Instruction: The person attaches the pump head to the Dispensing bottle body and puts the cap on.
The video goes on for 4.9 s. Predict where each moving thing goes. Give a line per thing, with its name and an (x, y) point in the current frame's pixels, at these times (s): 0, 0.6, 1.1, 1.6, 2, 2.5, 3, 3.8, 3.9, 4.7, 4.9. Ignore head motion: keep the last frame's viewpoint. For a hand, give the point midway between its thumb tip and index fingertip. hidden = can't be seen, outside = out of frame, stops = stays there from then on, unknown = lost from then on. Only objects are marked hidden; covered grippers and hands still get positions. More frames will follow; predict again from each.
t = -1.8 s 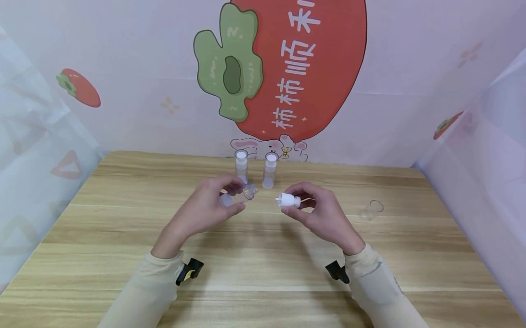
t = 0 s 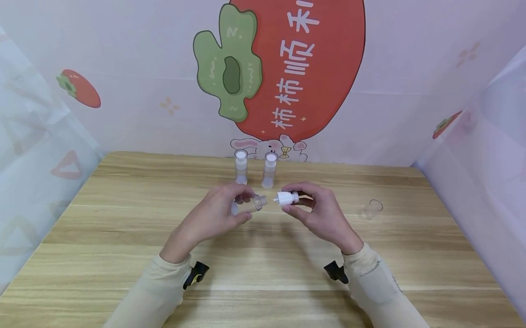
white pump head: (286, 198) (283, 199) (282, 202) (279, 204) stops
right hand: (279, 202) (276, 204) (274, 206) (272, 208) stops

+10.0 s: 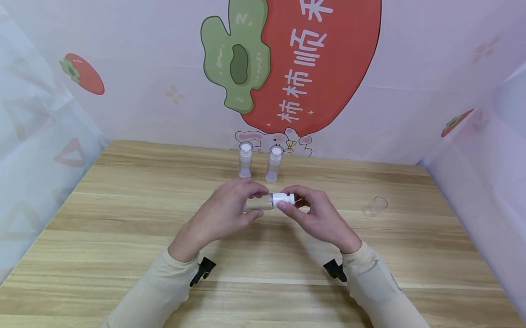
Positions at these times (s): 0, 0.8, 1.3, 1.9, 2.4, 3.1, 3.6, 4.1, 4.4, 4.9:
clear dispensing bottle body: (258, 202) (259, 203) (260, 203) (260, 202) (255, 200) (252, 196) stops
white pump head: (283, 200) (285, 200) (285, 199) (285, 199) (279, 196) (276, 192) stops
left hand: (261, 206) (263, 206) (263, 206) (262, 205) (259, 203) (254, 199) stops
right hand: (274, 203) (276, 206) (276, 207) (277, 206) (286, 201) (304, 200) (326, 192) (346, 186) (355, 188) (359, 194)

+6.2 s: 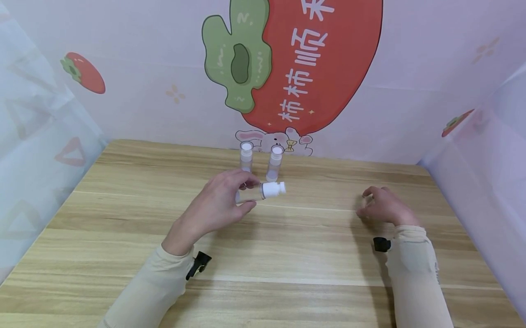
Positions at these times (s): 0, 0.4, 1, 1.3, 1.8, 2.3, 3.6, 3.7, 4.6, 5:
clear plastic cap: (369, 205) (370, 204) (370, 203) (370, 203) (371, 203) (368, 202) (353, 196) (351, 197) (339, 195) (334, 195)
right hand: (358, 204) (359, 206) (362, 208) (363, 210) (365, 210) (361, 203) (345, 198) (343, 198) (329, 198) (322, 199)

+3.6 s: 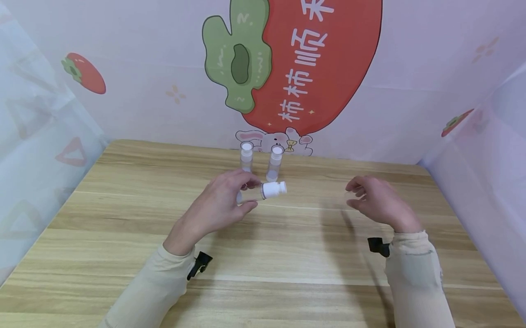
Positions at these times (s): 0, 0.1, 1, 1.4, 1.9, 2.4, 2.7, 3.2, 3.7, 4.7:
clear plastic cap: (353, 196) (351, 196) (339, 194) (334, 194) (330, 196) (324, 195) (323, 193) (320, 193) (316, 192) (305, 194)
right hand: (345, 198) (343, 198) (329, 197) (322, 199) (318, 200) (314, 199) (314, 198) (314, 197) (310, 196) (298, 198)

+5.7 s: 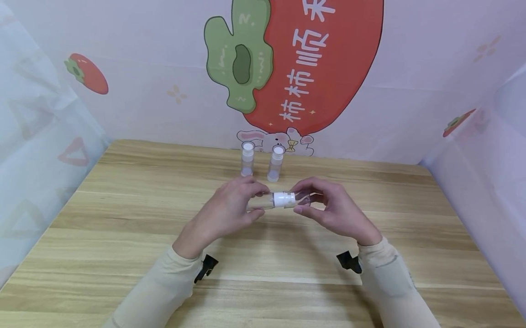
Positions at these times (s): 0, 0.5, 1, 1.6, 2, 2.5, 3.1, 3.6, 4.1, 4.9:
clear dispensing bottle body: (260, 202) (261, 204) (262, 205) (264, 203) (265, 203) (265, 202) (267, 201) (256, 192) (247, 184) (221, 166)
white pump head: (284, 199) (286, 202) (287, 202) (288, 201) (288, 201) (289, 199) (292, 198) (280, 188) (271, 177) (233, 150)
clear plastic cap: (297, 199) (291, 202) (289, 202) (289, 201) (290, 201) (290, 199) (293, 197) (282, 188) (272, 177) (234, 148)
left hand: (262, 206) (264, 208) (267, 208) (268, 208) (269, 208) (270, 207) (272, 205) (263, 194) (254, 184) (226, 163)
right hand: (289, 203) (284, 206) (282, 205) (282, 205) (282, 204) (282, 204) (284, 202) (294, 193) stops

